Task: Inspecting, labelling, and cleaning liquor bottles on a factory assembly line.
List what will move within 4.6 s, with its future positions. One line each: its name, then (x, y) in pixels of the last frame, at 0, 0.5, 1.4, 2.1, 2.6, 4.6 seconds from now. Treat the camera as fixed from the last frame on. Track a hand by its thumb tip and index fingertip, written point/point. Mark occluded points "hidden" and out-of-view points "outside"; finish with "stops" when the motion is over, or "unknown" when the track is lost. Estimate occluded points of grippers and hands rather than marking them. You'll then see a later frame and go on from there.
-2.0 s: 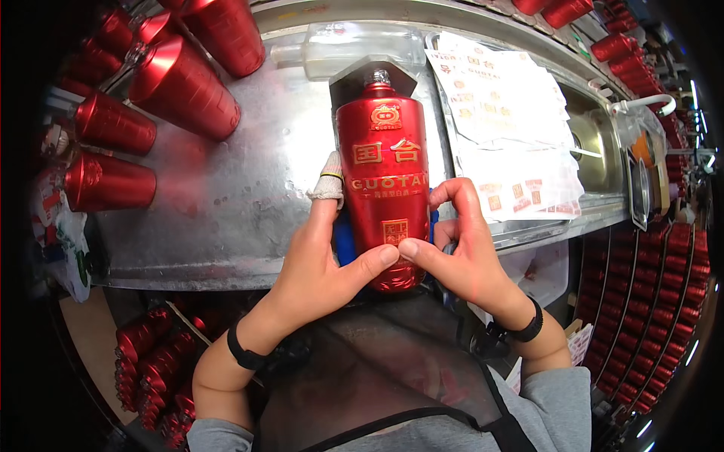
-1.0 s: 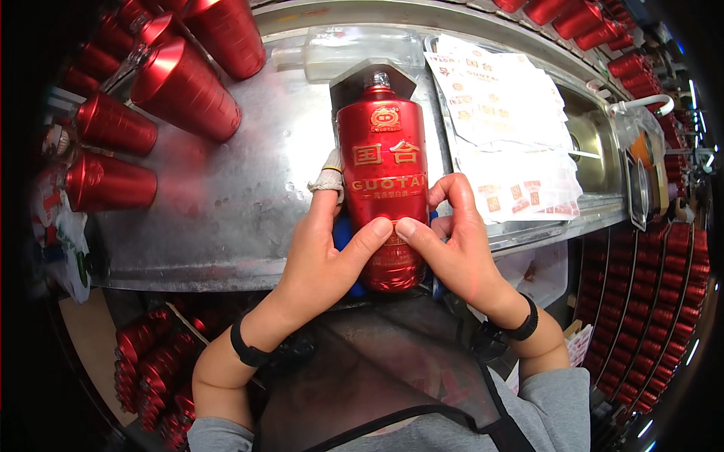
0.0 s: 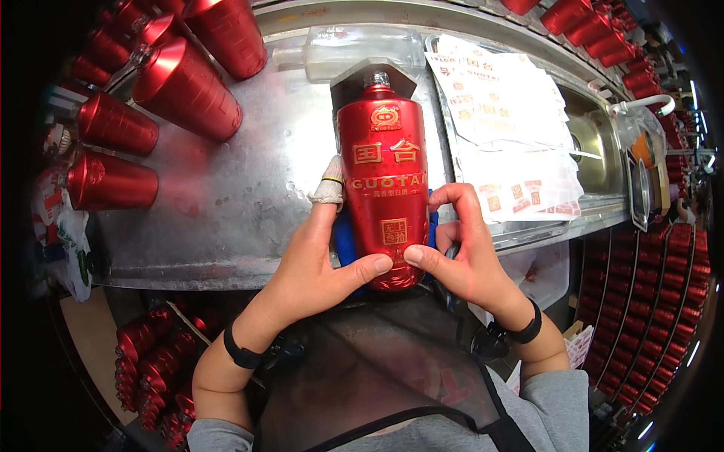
dark blue squeegee: hidden hidden hidden (444, 238) (457, 207) (450, 265)
left hand: (396, 263)/(344, 160) (393, 240)/(346, 152) (387, 262)/(342, 170) (383, 263)/(339, 163) (386, 261)/(340, 162) (394, 288)/(392, 253)
right hand: (408, 254)/(434, 207) (402, 243)/(434, 207) (416, 256)/(434, 211) (434, 252)/(449, 203) (443, 225)/(443, 201) (441, 262)/(456, 245)

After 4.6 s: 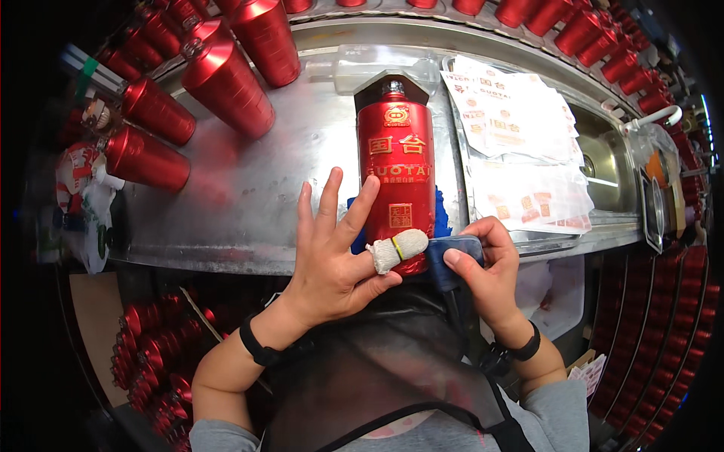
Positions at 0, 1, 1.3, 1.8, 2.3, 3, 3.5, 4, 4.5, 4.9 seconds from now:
red liquor bottle: (396, 176) (396, 176) (432, 181) (408, 317) hidden outside outside hidden hidden hidden
red liquor bottle: (230, 88) (230, 88) (230, 88) (230, 88) (230, 88) (230, 88) (230, 88) (230, 88) (247, 126) (438, 276)
dark blue squeegee: (455, 258) (475, 245) hidden hidden hidden hidden hidden hidden hidden hidden
left hand: (399, 276)/(400, 243) (373, 215)/(375, 169) (424, 83)/(433, 106) (239, 163)/(311, 132) unknown
right hand: (446, 254)/(461, 239) (479, 235)/(479, 217) (433, 263)/(460, 198) (476, 266)/(480, 218) (433, 318)/(347, 314) (384, 305)/(323, 316) (436, 386)/(376, 387) (517, 394)/(483, 388) (550, 336)/(539, 282) (480, 373)/(546, 293)

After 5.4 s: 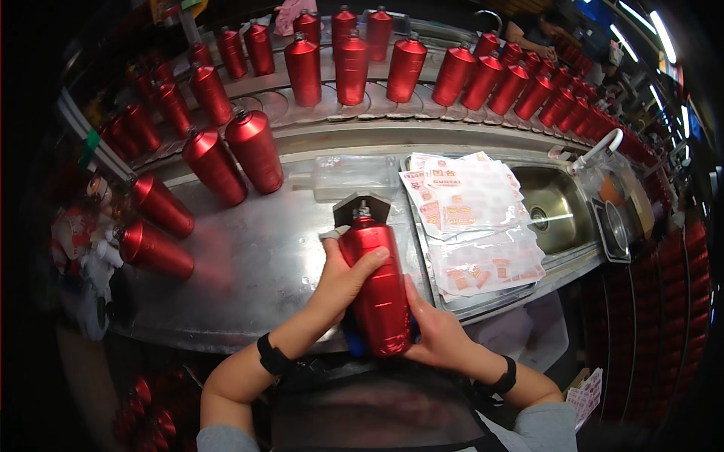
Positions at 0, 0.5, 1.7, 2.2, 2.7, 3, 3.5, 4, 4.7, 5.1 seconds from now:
red liquor bottle: (376, 282) (354, 269) (342, 267) (349, 261) (341, 253) (348, 257) stops
dark blue squeegee: hidden (451, 271) (533, 233) (519, 225) (474, 227) (437, 228) (356, 230) (358, 230) (356, 229) (374, 239)
large gold Guotai logo decal: hidden hidden hidden (509, 207) (329, 240) (338, 239) stops
left hand: (385, 248)/(356, 232) (352, 263)/(330, 228) (340, 259)/(330, 235) (342, 251)/(329, 223) (306, 223)/(313, 211) (336, 246)/(319, 217) (334, 240)/(320, 215) (332, 240)/(318, 214) stops
right hand: (391, 349)/(412, 274) (435, 240)/(434, 218) (525, 209)/(532, 214) (512, 194)/(519, 194) (342, 230)/(348, 222) (337, 223)/(345, 213) (330, 211)/(343, 205) (331, 211)/(343, 204) (331, 210)/(343, 202) (347, 203)/(353, 202)

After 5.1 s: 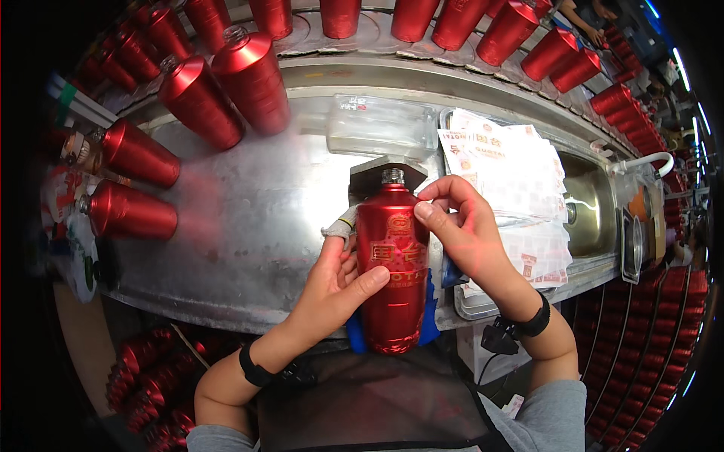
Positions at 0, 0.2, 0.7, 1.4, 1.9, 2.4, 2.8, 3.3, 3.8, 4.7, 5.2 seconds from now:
dark blue squeegee: (452, 272) (449, 268) hidden hidden hidden hidden hidden hidden hidden (429, 240) (411, 278)
left hand: (388, 271)/(364, 212) (390, 274)/(364, 214) (392, 276)/(363, 214) (380, 273)/(357, 217) (378, 275)/(357, 219) (380, 274)/(362, 224) (384, 256)/(365, 208) (381, 253)/(366, 209) (390, 245)/(372, 203) (389, 285)/(365, 222) (383, 281)/(363, 222)
right hand: (418, 207)/(422, 200) (425, 198)/(422, 200) (396, 223)/(425, 203) (422, 265)/(425, 227) (421, 264)/(421, 228) (416, 274)/(425, 228) (420, 245)/(425, 228) (412, 248)/(423, 228) (408, 247)/(425, 228) (424, 235)/(426, 213) (425, 299)/(420, 287)

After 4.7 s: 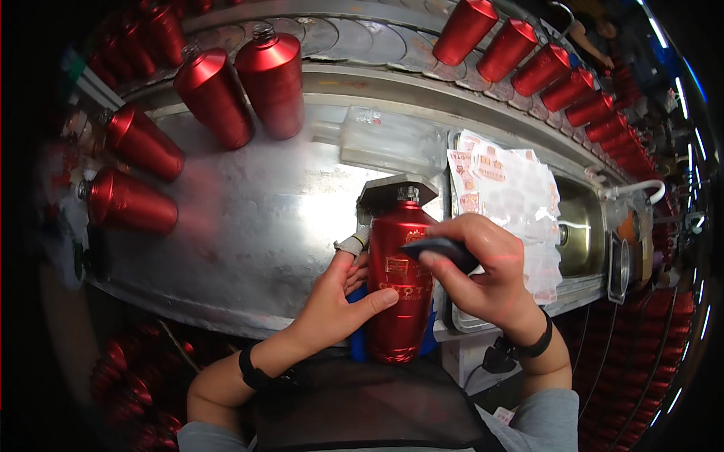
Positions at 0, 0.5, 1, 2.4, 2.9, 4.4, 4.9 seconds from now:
red liquor bottle: (400, 278) (403, 277) (404, 266) (418, 287) stops
dark blue squeegee: (441, 252) (421, 288) (384, 305) (460, 289) (453, 268) (446, 281) (486, 289)
large gold Guotai logo decal: (407, 269) (411, 264) (412, 259) (426, 268) (426, 268) (426, 268) (419, 264)
left hand: (396, 293)/(373, 231) (390, 290)/(371, 231) (363, 265)/(374, 237) (427, 303)/(413, 282) (387, 290)/(387, 250) (369, 309)/(372, 265) (408, 316)/(372, 231)
right hand: (436, 247)/(440, 226) (432, 308)/(430, 297) (380, 339)/(372, 323) (457, 277)/(467, 271) (453, 251)/(459, 250) (445, 268)/(453, 261) (489, 275)/(491, 269)

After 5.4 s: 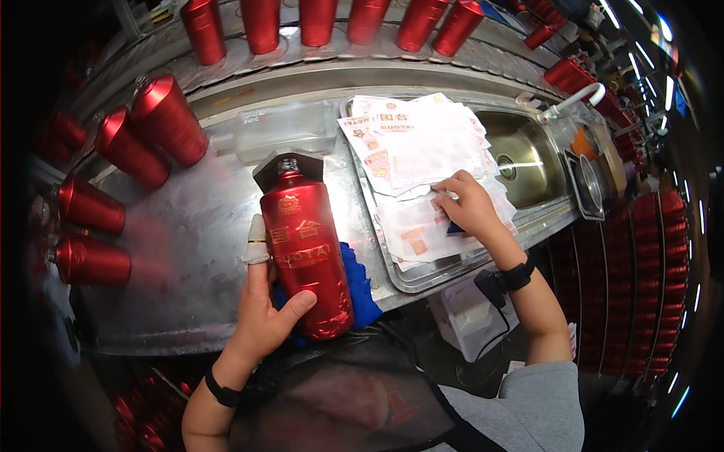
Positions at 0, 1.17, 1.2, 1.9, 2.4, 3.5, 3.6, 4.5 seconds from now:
small square gold seal decal: hidden (434, 213) (430, 219) (316, 285) (320, 286) stops
left hand: (315, 292)/(259, 220) (317, 307)/(269, 234) (318, 308)/(269, 234) (321, 305)/(264, 231) (323, 310)/(273, 233) stops
right hand: (440, 200)/(439, 190) (438, 208)/(441, 205) (437, 213)/(440, 210) (325, 270)/(325, 258) (333, 305)/(353, 261) (333, 307)/(352, 261) (333, 305)/(353, 261) (316, 285)/(353, 260)

